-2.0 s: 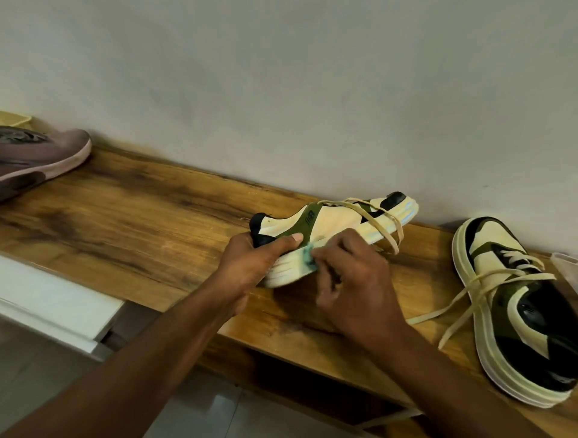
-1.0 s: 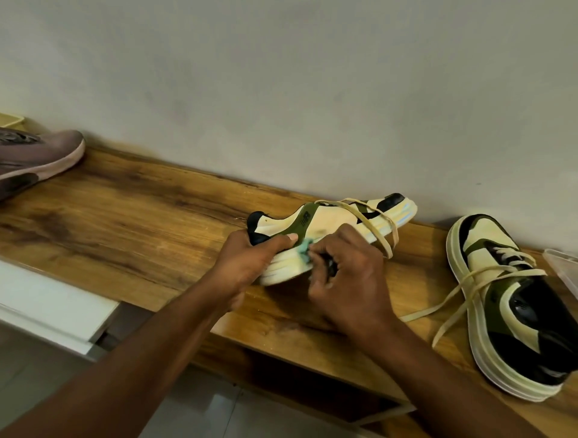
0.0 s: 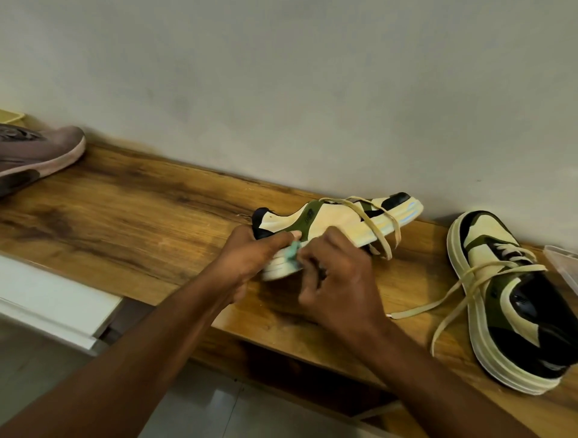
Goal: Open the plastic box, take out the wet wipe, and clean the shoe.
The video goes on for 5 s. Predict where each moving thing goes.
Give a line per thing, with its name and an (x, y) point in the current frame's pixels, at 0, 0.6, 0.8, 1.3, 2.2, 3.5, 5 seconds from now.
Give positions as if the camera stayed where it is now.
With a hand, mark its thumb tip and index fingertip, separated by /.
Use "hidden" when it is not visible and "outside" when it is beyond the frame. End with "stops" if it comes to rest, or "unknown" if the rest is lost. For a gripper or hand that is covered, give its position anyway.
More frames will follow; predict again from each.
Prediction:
crumpled light blue wet wipe: (293, 252) (341, 233) (336, 236) (333, 246) (329, 240) (327, 226) (367, 210)
left hand: (300, 234)/(296, 229) (300, 231)/(294, 231) (299, 231)/(291, 231) (298, 233)/(291, 232) (298, 237)/(288, 237) (313, 262)/(314, 222) (310, 267)/(317, 226)
right hand: (308, 265)/(303, 260) (356, 241)/(349, 234) (342, 249)/(338, 223) (341, 261)/(330, 223) (338, 239)/(344, 242) (333, 237)/(336, 228) (376, 221)/(374, 218)

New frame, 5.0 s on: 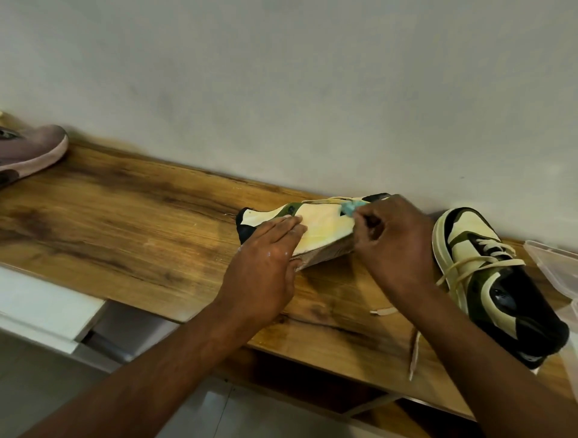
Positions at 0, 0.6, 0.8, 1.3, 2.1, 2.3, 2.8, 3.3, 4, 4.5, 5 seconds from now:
cream, green and black sneaker: (318, 226) (322, 226) (318, 223) (319, 226) (318, 227) (318, 226) (305, 236) (306, 237) (297, 242) (292, 240) (289, 238)
crumpled light blue wet wipe: (351, 208) (378, 199) (328, 220) (357, 206) (369, 201) (338, 216) (367, 216) (369, 230) (375, 230) (377, 213) (371, 239)
left hand: (296, 265)/(303, 225) (295, 269)/(302, 227) (290, 268)/(300, 227) (292, 269)/(300, 227) (292, 268)/(301, 225) (291, 267)/(301, 223) (269, 269)/(280, 227) (332, 257)/(324, 228) (314, 266)/(305, 237) (302, 271)/(298, 245) (331, 261)/(325, 225)
right hand: (361, 219)/(358, 215) (387, 205)/(386, 206) (332, 230)/(330, 228) (360, 219)/(359, 219) (379, 209)/(378, 210) (342, 230)/(342, 226) (374, 224)/(372, 226) (370, 242)/(375, 231) (368, 237)/(375, 223) (386, 224)/(384, 213) (379, 237)/(377, 224)

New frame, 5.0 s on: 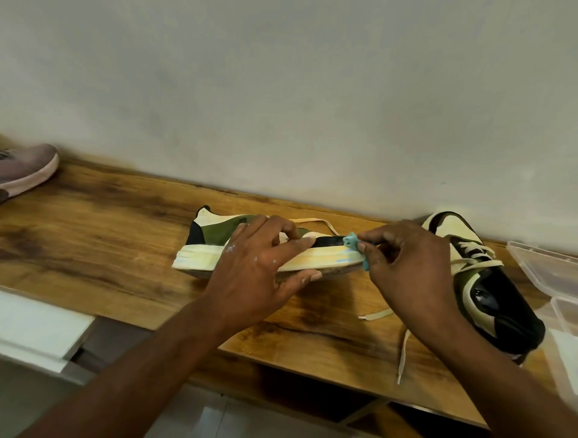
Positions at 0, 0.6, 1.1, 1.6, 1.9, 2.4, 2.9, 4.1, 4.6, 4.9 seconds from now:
crumpled light blue wet wipe: (355, 246) (363, 242) (359, 238) (355, 238) (309, 249) (318, 242) (357, 235) (345, 247) (354, 241) (360, 244)
left hand: (316, 269)/(309, 234) (315, 264)/(311, 238) (318, 265)/(312, 238) (315, 265)/(312, 237) (309, 266)/(309, 247) (313, 264)/(309, 241) (316, 267)/(311, 237) (313, 272)/(312, 242) stops
right hand: (363, 244)/(360, 231) (371, 245)/(367, 236) (365, 239)/(361, 229) (360, 243)/(358, 235) (313, 271)/(305, 257) (331, 254)/(328, 247) (369, 242)/(362, 233) (334, 249)/(319, 236) (363, 241)/(349, 231) (339, 271)/(323, 256)

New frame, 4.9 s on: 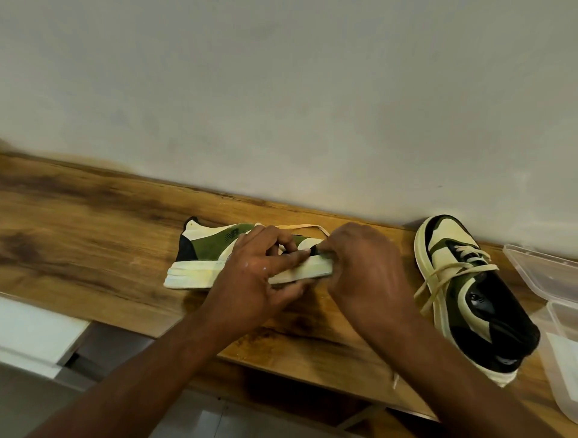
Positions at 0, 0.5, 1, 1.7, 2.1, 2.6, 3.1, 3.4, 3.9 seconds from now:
cream, green and black sneaker: (264, 255) (266, 250) (267, 250) (266, 251) (265, 251) (264, 251) (289, 247) (296, 248) (294, 230)
crumpled light blue wet wipe: (355, 249) (365, 255) (365, 253) (321, 262) (340, 247) (347, 251) (332, 299) (379, 262) (323, 296)
left hand: (310, 279)/(308, 249) (308, 278)/(306, 247) (309, 278)/(307, 245) (307, 279)/(306, 248) (310, 279)/(307, 249) (309, 281)/(307, 248) (302, 303)/(315, 289) (304, 297)/(307, 274) (317, 305)/(285, 244)
right hand: (335, 275)/(318, 260) (372, 252)/(361, 239) (377, 255)/(362, 243) (331, 294)/(315, 261) (343, 257)/(333, 249) (349, 259)/(344, 248) (336, 306)/(329, 300) (379, 271)/(379, 272) (324, 302)/(321, 296)

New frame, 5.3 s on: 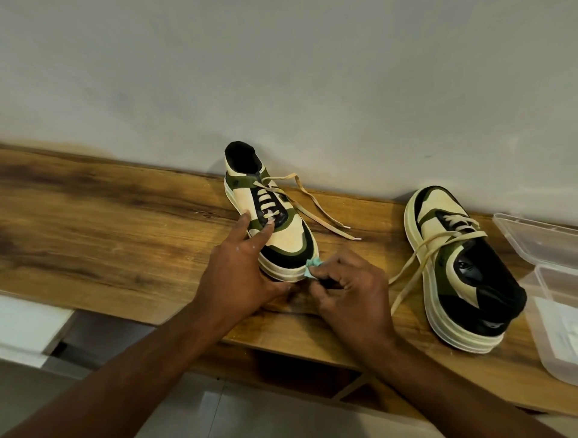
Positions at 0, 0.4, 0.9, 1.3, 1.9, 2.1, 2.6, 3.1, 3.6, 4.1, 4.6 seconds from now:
cream, green and black sneaker: (269, 212) (271, 211) (269, 210) (269, 212) (281, 230) stops
crumpled light blue wet wipe: (312, 267) (298, 274) (293, 274) (300, 274) (332, 260) (303, 275) (294, 277) (291, 293) (306, 278) (307, 267) (304, 266)
left hand: (301, 286)/(273, 213) (303, 283)/(275, 221) (300, 279)/(271, 227) (303, 298)/(271, 229) (282, 316)/(274, 245) (271, 319)/(266, 228) (288, 287)/(261, 216) (284, 291)/(256, 220) stops
right hand: (310, 282)/(308, 268) (300, 292)/(297, 284) (295, 291)/(291, 286) (301, 288)/(298, 279) (334, 266)/(335, 260) (302, 285)/(302, 275) (297, 290)/(294, 281) (295, 302)/(289, 295) (311, 284)/(301, 277) (316, 273)/(305, 265) (309, 274)/(302, 267)

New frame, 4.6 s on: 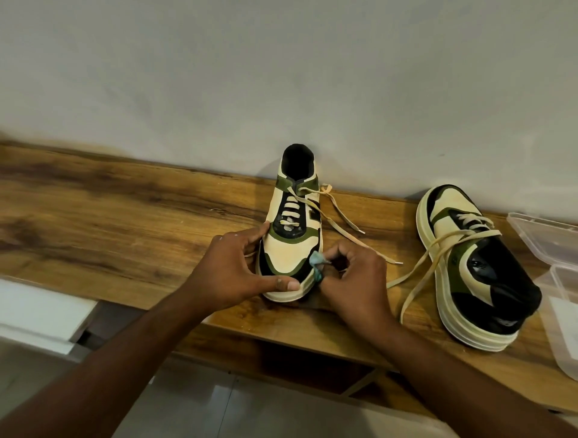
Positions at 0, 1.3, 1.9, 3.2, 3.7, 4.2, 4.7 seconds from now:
cream, green and black sneaker: (293, 224) (300, 220) (303, 211) (301, 208) (310, 207) stops
crumpled light blue wet wipe: (317, 262) (333, 236) (296, 244) (313, 222) (298, 234) (291, 237) (281, 241)
left hand: (298, 289)/(273, 217) (286, 271)/(277, 228) (289, 288)/(271, 222) (294, 284)/(279, 216) (291, 260)/(279, 216) (292, 263)/(281, 218) (286, 267)/(279, 217)
right hand: (322, 270)/(315, 263) (336, 240)/(336, 229) (303, 255)/(298, 240) (322, 226)/(322, 214) (314, 245)/(305, 232) (309, 248)/(299, 232) (293, 254)/(287, 239)

